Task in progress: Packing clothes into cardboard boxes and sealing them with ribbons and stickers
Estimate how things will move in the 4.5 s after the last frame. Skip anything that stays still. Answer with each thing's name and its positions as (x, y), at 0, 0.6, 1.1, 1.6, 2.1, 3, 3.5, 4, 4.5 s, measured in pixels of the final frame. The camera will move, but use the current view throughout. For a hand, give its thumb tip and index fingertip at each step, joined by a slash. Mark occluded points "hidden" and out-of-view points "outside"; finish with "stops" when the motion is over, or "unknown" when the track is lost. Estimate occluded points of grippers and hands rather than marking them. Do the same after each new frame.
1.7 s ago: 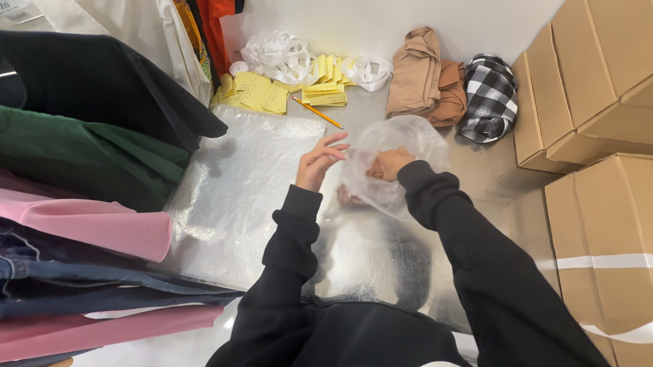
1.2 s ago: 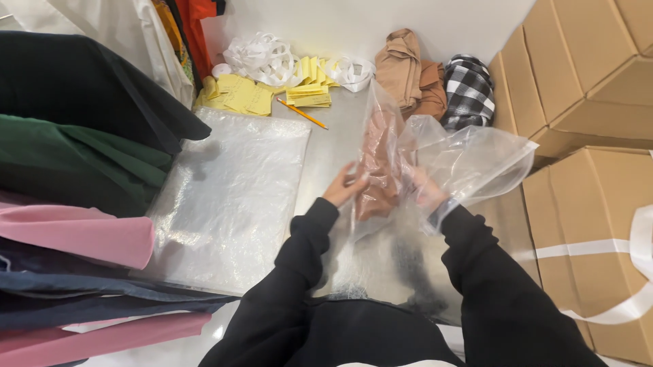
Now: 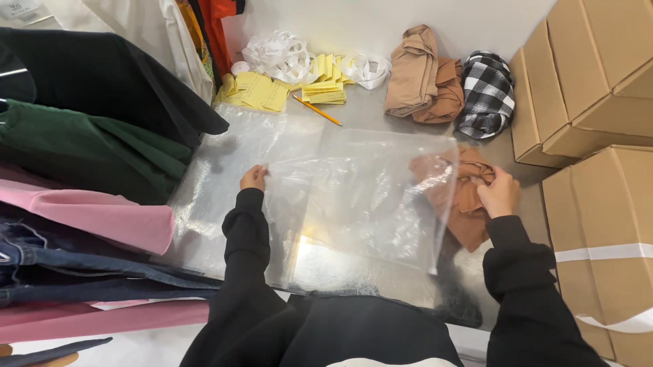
rust-brown folded garment: (459, 192) (479, 128) (451, 81) (442, 74) (449, 69) stops
clear plastic zip bag: (362, 196) (372, 171) (372, 171) (372, 171) (372, 171) (367, 175) (374, 184) (367, 187) (377, 190)
left hand: (268, 165)/(269, 167) (354, 121)/(345, 109) (398, 107)/(396, 109) (398, 120)/(398, 122) (396, 125)/(396, 128) (384, 176)/(383, 169) (343, 187)/(341, 169) (314, 199)/(300, 186) (309, 210)/(306, 189)
right hand: (477, 180)/(485, 170) (500, 113)/(522, 107) (479, 58)/(503, 60) (421, 74)/(444, 49) (439, 86)/(463, 66) (428, 187)/(432, 182) (348, 204)/(341, 188) (428, 222)/(441, 207) (310, 213)/(304, 194)

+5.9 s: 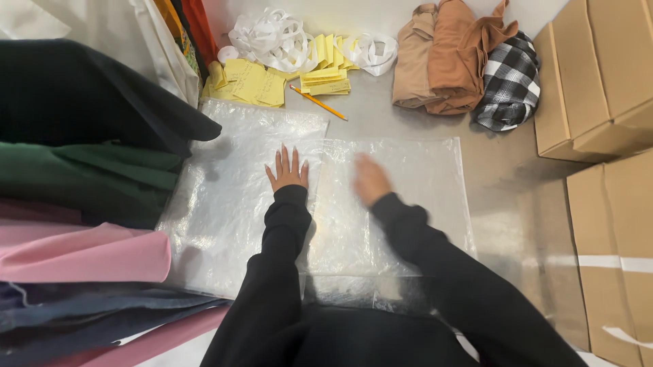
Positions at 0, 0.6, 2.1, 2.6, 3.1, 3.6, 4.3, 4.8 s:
clear plastic zip bag: (359, 207) (354, 204) (364, 203) (383, 206) (469, 173) (462, 139) (448, 158) (428, 218)
left hand: (308, 163)/(296, 149) (308, 159)/(295, 146) (290, 167)/(266, 157) (305, 173)/(303, 170) (366, 106)/(357, 106) (384, 192)/(378, 195) (384, 219)/(382, 220) (338, 247)/(341, 249)
right hand: (356, 179)/(354, 161) (424, 148)/(443, 132) (453, 180)/(467, 171) (465, 204)/(472, 204) (497, 236)/(507, 243) (437, 209)/(445, 217) (398, 224)/(395, 236) (508, 303)/(498, 315)

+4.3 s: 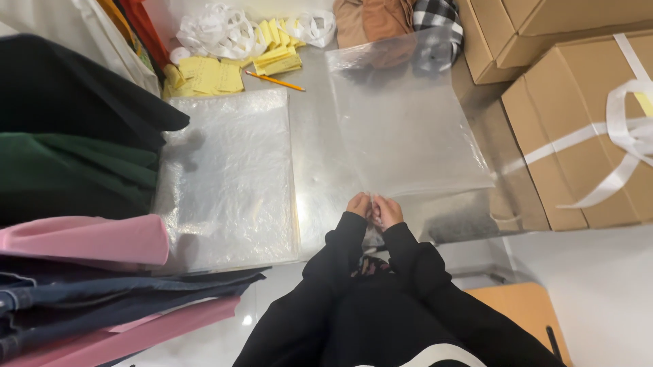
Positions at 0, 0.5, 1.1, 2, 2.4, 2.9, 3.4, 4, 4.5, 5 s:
clear plastic zip bag: (403, 120) (397, 174) (432, 286) outside outside (267, 219) (290, 191) (271, 191) (268, 187) (252, 180)
left hand: (362, 195)/(361, 198) (323, 228)/(326, 230) (337, 282)/(359, 286) outside/(312, 361) (240, 333)/(239, 325) (201, 188)/(197, 169) (229, 120)/(230, 110) (201, 129)/(201, 122) (241, 127)/(239, 121) (240, 172)/(227, 158)
right hand: (374, 194)/(374, 205) (488, 237)/(482, 250) (555, 287)/(524, 286) (538, 363)/(542, 344) (433, 291)/(427, 283) (335, 176)/(328, 159) (334, 139)/(340, 119) (312, 117)/(305, 109) (291, 127)/(286, 115) (279, 149)/(290, 125)

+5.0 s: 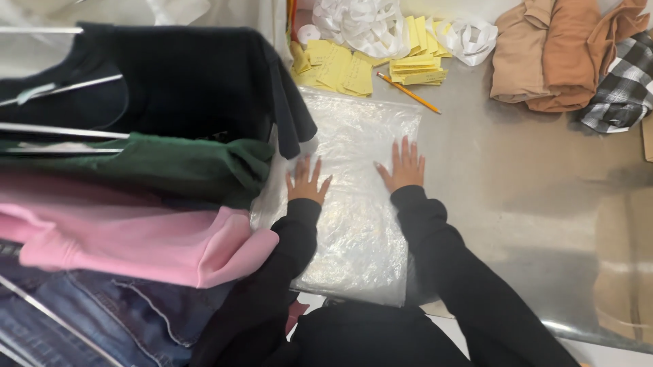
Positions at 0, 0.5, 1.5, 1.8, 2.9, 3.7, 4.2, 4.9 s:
left hand: (331, 177)/(319, 158) (331, 212)/(323, 186) (332, 255)/(328, 229) (343, 252)/(339, 227) (518, 223)/(509, 212) (598, 216)/(589, 210) outside outside
right hand: (377, 164)/(395, 141) (350, 204)/(359, 178) (359, 261)/(367, 237) (407, 260)/(415, 238) (590, 239)/(588, 229) outside outside outside

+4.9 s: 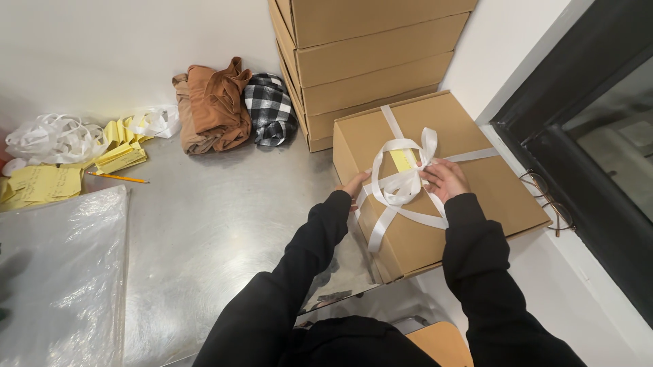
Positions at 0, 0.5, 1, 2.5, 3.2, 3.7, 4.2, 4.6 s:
cardboard box tied with ribbon: (426, 181) (406, 193) (294, 237) (229, 212) stops
white ribbon with bow: (410, 175) (394, 186) (264, 234) (233, 212) stops
yellow paper note: (403, 161) (384, 174) (259, 226) (227, 224) (228, 223) (148, 270) (81, 270) (72, 210)
left hand: (370, 172)/(348, 190) (355, 188)/(336, 197) (229, 246)/(233, 251) (211, 238)/(196, 239) (218, 232)/(209, 239) (126, 285)/(127, 289) (55, 289)/(58, 296) (55, 220)/(56, 228)
right hand: (432, 163)/(438, 160) (417, 172)/(426, 163) (293, 214)/(300, 200) (251, 217)/(247, 208) (248, 219)/(246, 216) (177, 245)/(172, 238) (110, 242)/(111, 237) (157, 190)/(155, 185)

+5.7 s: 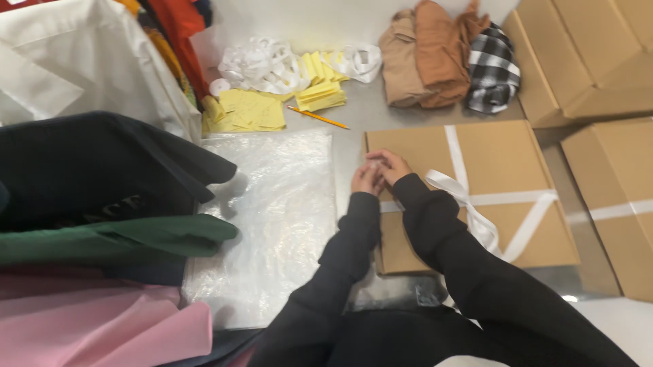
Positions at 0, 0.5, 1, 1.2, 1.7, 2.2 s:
white ribbon with bow: (466, 200) (444, 204) (444, 208) (445, 211) (449, 220) (445, 236)
left hand: (374, 165)/(370, 163) (425, 205)/(421, 203) (425, 224)/(418, 226) (428, 236)/(420, 240) (442, 248)/(438, 250) (443, 281)/(440, 279)
right hand: (377, 166)/(366, 156) (462, 206)/(465, 197) (471, 221)/(463, 218) (470, 231)/(461, 230) (466, 250)/(469, 241) (439, 253)/(434, 261)

